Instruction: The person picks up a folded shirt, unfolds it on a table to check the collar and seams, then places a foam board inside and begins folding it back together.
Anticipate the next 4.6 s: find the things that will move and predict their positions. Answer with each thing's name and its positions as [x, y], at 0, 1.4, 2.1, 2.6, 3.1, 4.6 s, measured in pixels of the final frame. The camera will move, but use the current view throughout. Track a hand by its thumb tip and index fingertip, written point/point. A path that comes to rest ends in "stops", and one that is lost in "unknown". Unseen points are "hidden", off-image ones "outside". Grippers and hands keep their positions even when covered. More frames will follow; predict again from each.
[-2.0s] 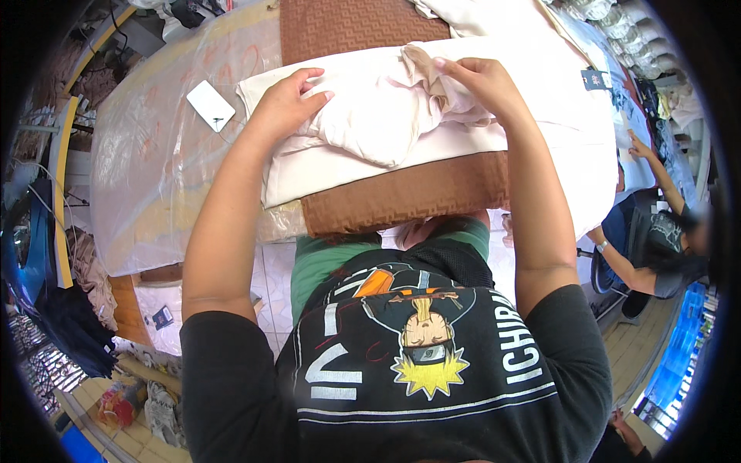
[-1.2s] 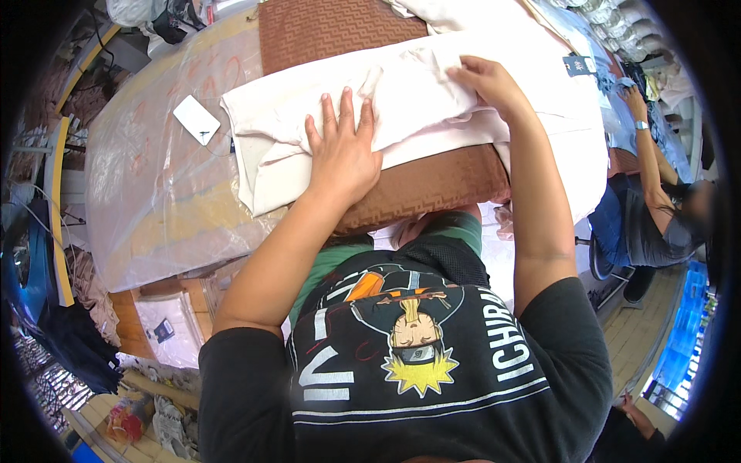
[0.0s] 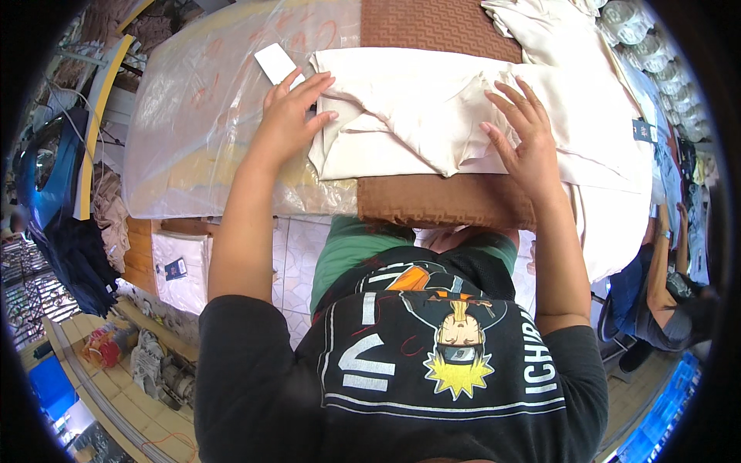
left hand: [331, 116]/[330, 79] [329, 131]/[331, 105] [367, 132]/[376, 105] [419, 168]/[434, 134] [364, 102]/[365, 83] [451, 131]/[455, 108]
right hand: [487, 124]/[492, 95] [516, 133]/[523, 110] [538, 152]/[544, 131] [530, 150]/[534, 122] [466, 161]/[458, 143] [550, 147]/[548, 132]

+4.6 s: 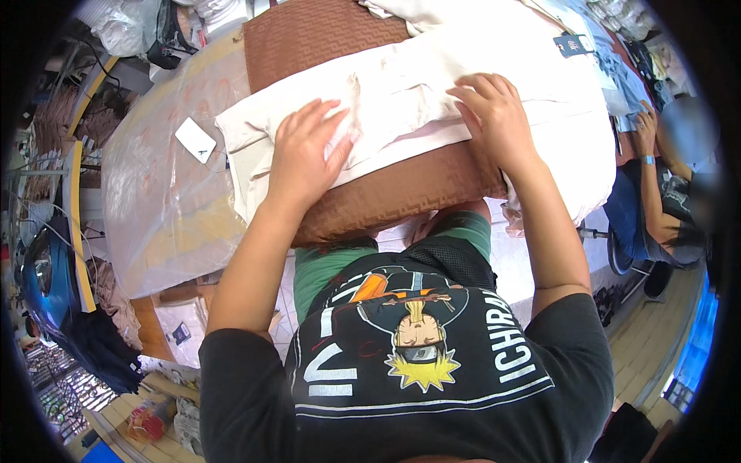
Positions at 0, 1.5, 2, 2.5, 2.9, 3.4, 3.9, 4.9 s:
cream long-sleeved shirt: [382, 106] [414, 95] [418, 88] [414, 107] [417, 105] [413, 105] [412, 105] [397, 100]
left hand: [347, 136]/[344, 113] [509, 114]/[506, 67] [534, 73]/[519, 50] [492, 36]/[484, 39] [478, 30]/[463, 28] [475, 28]/[459, 23] [483, 37]/[457, 24] [520, 73]/[509, 62]
right hand: [460, 107]/[451, 93] [561, 69]/[571, 84] [559, 74]/[557, 55] [550, 81]/[554, 67] [542, 99]/[544, 109] [535, 104]/[540, 109] [515, 125]/[523, 121] [526, 82]/[526, 85]

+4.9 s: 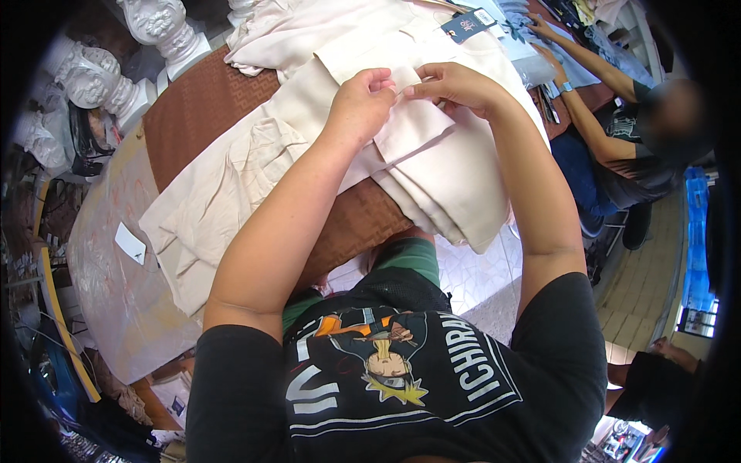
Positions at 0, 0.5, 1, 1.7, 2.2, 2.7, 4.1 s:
cream long-sleeved shirt: [295, 150] [286, 153] [282, 164] stops
left hand: [397, 86]/[389, 76] [415, 92]/[376, 72] [313, 75]/[306, 71] [96, 261]/[94, 258] [158, 414]/[155, 414] outside [314, 66]/[304, 62]
right hand: [408, 94]/[415, 93] [427, 105]/[408, 91] [425, 64]/[422, 53] [323, 76]/[311, 60] [231, 178]/[212, 161] [234, 262]/[219, 237] [563, 111]/[571, 114]

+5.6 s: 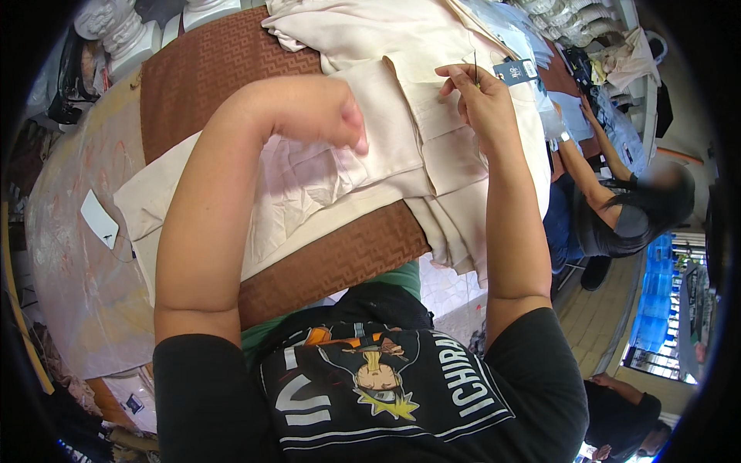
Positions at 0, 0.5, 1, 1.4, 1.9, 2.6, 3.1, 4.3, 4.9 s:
cream long-sleeved shirt: [330, 174] [339, 167] [339, 166] [340, 167] [294, 161] [294, 161] [285, 151] [293, 131] [293, 131]
green-handled thread snips: [476, 72] [441, 86] [431, 98] [426, 96] [381, 200] [541, 274] [355, 202] [549, 159] [521, 146]
left hand: [359, 144]/[353, 143] [401, 86]/[403, 75] [393, 82]/[391, 77] [399, 81]/[393, 77] [302, 350]/[301, 324] [304, 249]/[303, 233] [314, 202]/[308, 184] [312, 189]/[317, 178] [353, 219]/[362, 212]
right hand: [452, 70]/[440, 72] [426, 87]/[438, 82] [422, 99]/[429, 95] [418, 97]/[425, 94] [365, 203]/[375, 185] [531, 282]/[540, 270] [351, 212]/[352, 193] [554, 156]/[549, 153] [524, 150]/[523, 151]

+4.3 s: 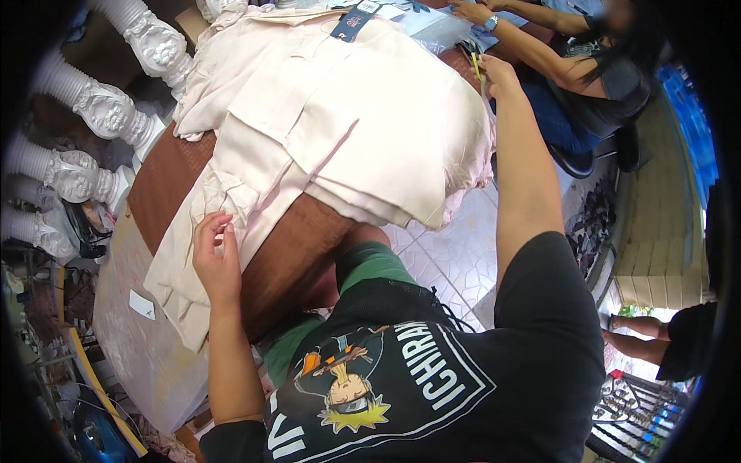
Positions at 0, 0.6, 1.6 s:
green-handled thread snips: [475, 63] [452, 72] hidden
left hand: [228, 226]/[228, 217] [262, 231]/[266, 223] [381, 295]/[372, 296]
right hand: [475, 57]/[471, 57] [456, 73]/[459, 75] [396, 282]/[403, 290]

